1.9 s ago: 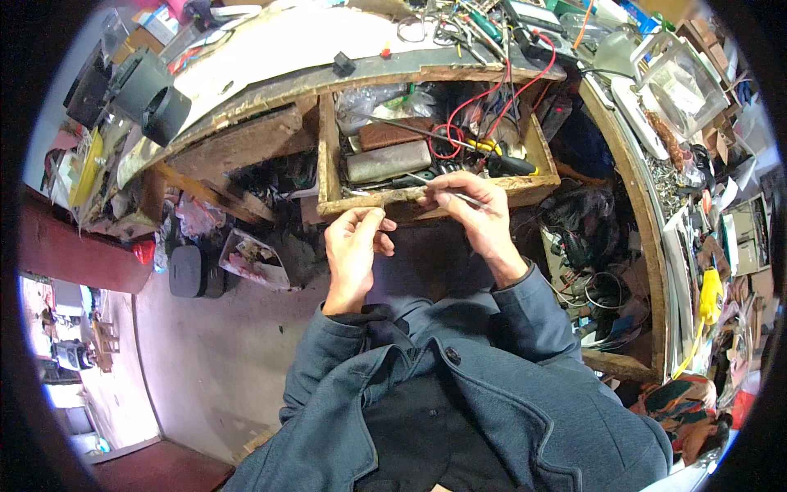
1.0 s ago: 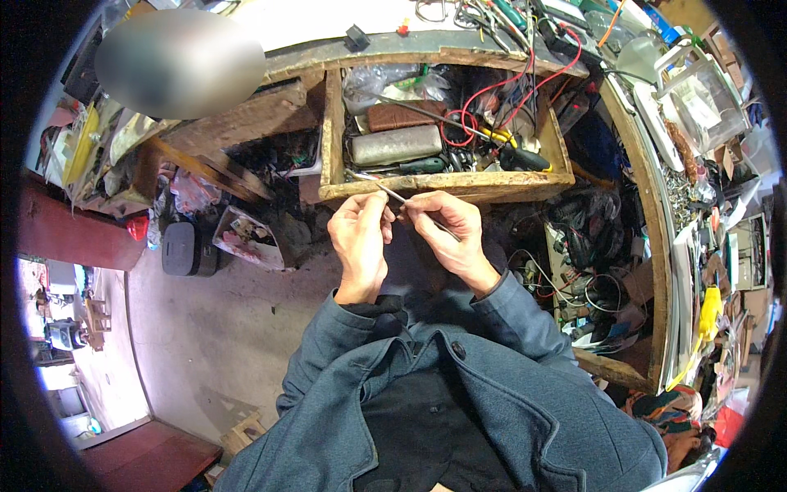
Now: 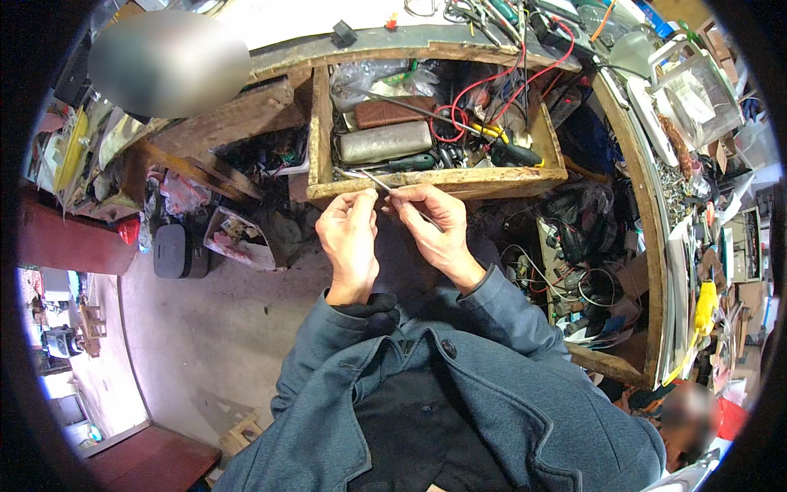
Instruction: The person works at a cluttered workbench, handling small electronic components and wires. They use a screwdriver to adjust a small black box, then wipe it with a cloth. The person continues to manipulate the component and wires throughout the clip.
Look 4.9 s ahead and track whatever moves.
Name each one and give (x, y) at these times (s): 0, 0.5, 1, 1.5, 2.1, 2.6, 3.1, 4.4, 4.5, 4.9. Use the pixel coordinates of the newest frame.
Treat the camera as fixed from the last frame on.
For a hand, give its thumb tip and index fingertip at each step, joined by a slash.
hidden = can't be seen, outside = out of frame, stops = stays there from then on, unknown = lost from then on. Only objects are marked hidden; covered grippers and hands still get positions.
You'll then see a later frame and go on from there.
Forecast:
thin metal file: (393, 194) (384, 167) hidden hidden hidden hidden hidden hidden hidden hidden
white tissue: hidden hidden hidden hidden (442, 115) (391, 146) (404, 141) (393, 147) (391, 155) (389, 142)
left hand: (367, 190)/(370, 196) (359, 178)/(363, 184) (377, 129)/(377, 135) (378, 130)/(380, 135) (384, 135)/(386, 140) (383, 141)/(387, 140) (381, 137)/(384, 141) (378, 136)/(383, 142) (381, 137)/(386, 143) (374, 133)/(380, 139)
right hand: (399, 207)/(393, 197) (416, 178)/(415, 164) (488, 108)/(489, 109) (472, 108)/(477, 113) (446, 106)/(449, 103) (387, 132)/(392, 131) (401, 107)/(401, 115) (391, 119)/(390, 131) (386, 126)/(388, 135) (396, 119)/(390, 121)

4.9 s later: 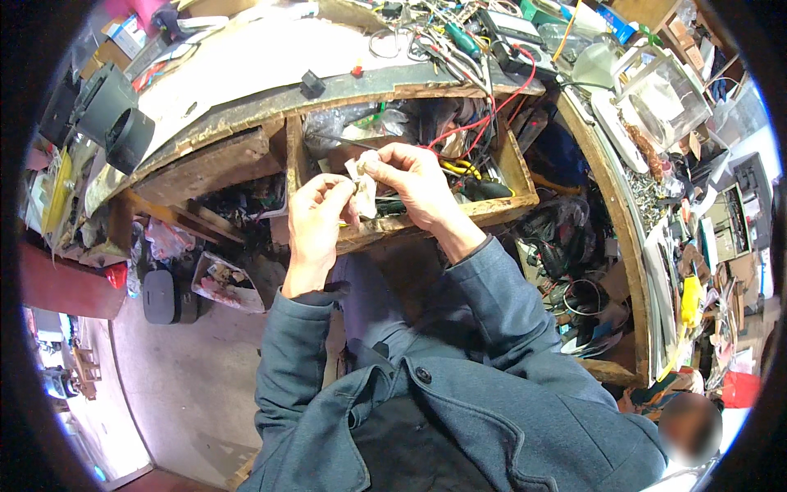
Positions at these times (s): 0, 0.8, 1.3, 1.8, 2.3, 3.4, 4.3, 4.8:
white tissue: (363, 188) (388, 189) (385, 187) (397, 176) (381, 181) (329, 191) (334, 190) (337, 191)
left hand: (348, 181)/(354, 186) (370, 137)/(368, 139) (383, 58)/(385, 52) (402, 146)/(392, 136) (378, 158)/(380, 144) (282, 156)/(286, 153) (316, 164)/(319, 162) (319, 162)/(322, 160)
right hand: (368, 165)/(363, 167) (400, 158)/(404, 167) (395, 157)/(395, 166) (404, 147)/(396, 151) (392, 165)/(391, 164) (499, 158)/(504, 152) (385, 166)/(398, 159) (424, 49)/(424, 51)

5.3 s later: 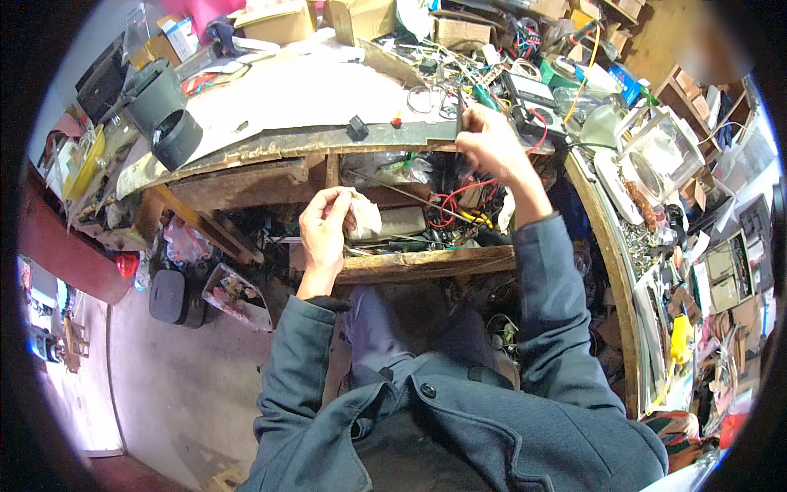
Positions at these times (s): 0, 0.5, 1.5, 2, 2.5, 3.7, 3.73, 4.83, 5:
small black switch housing: (357, 128) (357, 128) (357, 128) (357, 128) (357, 128) (309, 337) (310, 338) (334, 342) (336, 345)
white tissue: (363, 215) (362, 217) (371, 219) (367, 224) hidden (440, 234) stops
dark metal tweezers: (460, 116) (379, 201) (410, 200) (405, 207) (408, 208) (372, 327) (373, 329) (366, 344) (368, 354)
small white tissue wad: hidden hidden hidden (372, 205) (376, 210) (337, 337) stops
left hand: (346, 193)/(352, 191) (336, 194)/(343, 192) (364, 203)/(363, 201) (364, 207)/(366, 202) (348, 162)/(340, 152) (320, 351)/(296, 329) (322, 351)/(297, 329) (343, 355)/(322, 335) (344, 357)/(325, 338)
right hand: (459, 142)/(460, 131) (376, 222)/(379, 223) (395, 206)/(394, 195) (389, 214)/(384, 204) (394, 213)/(391, 205) (352, 336)/(359, 331) (353, 336)/(359, 330) (355, 348)/(359, 342) (355, 353)/(357, 347)

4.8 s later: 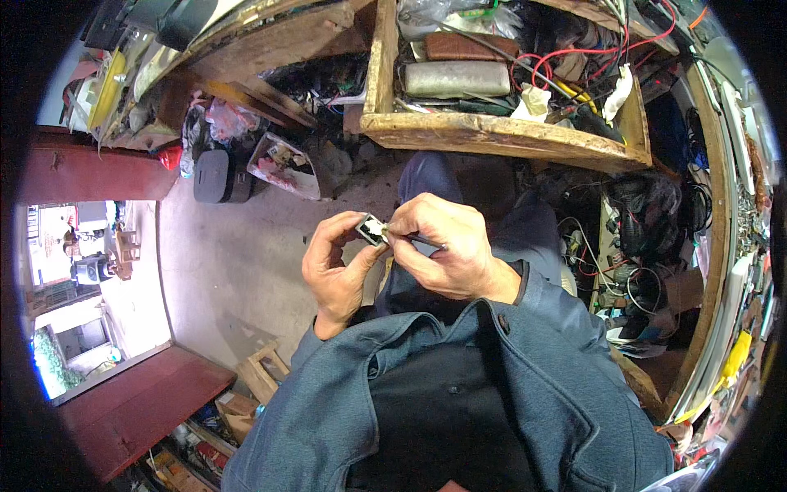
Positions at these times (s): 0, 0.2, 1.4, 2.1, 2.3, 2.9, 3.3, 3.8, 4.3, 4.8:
small black switch housing: (371, 229) (373, 233) (380, 234) (378, 234) (376, 229) (354, 240) (356, 247) (371, 256) (372, 252) (358, 243)
dark metal tweezers: (412, 237) (412, 252) (390, 238) (388, 238) (386, 232) (415, 232) (411, 236) (409, 234) (409, 235) (419, 243)
small white tissue wad: (374, 228) (375, 231) (381, 233) (379, 233) (377, 226) (377, 229) (375, 234) (369, 239) (367, 234) (380, 247)
left hand: (382, 245)/(358, 217) (383, 248)/(360, 222) (385, 249)/(368, 226) (382, 246)/(367, 223) (379, 241)/(363, 219) (361, 256)/(340, 227) (367, 264)/(348, 234) (379, 273)/(363, 242) (380, 270)/(363, 239) (369, 261)/(351, 230)
right hand: (397, 240)/(402, 233) (395, 248)/(399, 241) (406, 252)/(395, 248) (405, 247)/(394, 242) (403, 240)/(396, 236) (402, 238)/(401, 230) (394, 242)/(398, 233) (389, 243)/(392, 233) (388, 242)/(393, 232) (405, 246)/(407, 240)

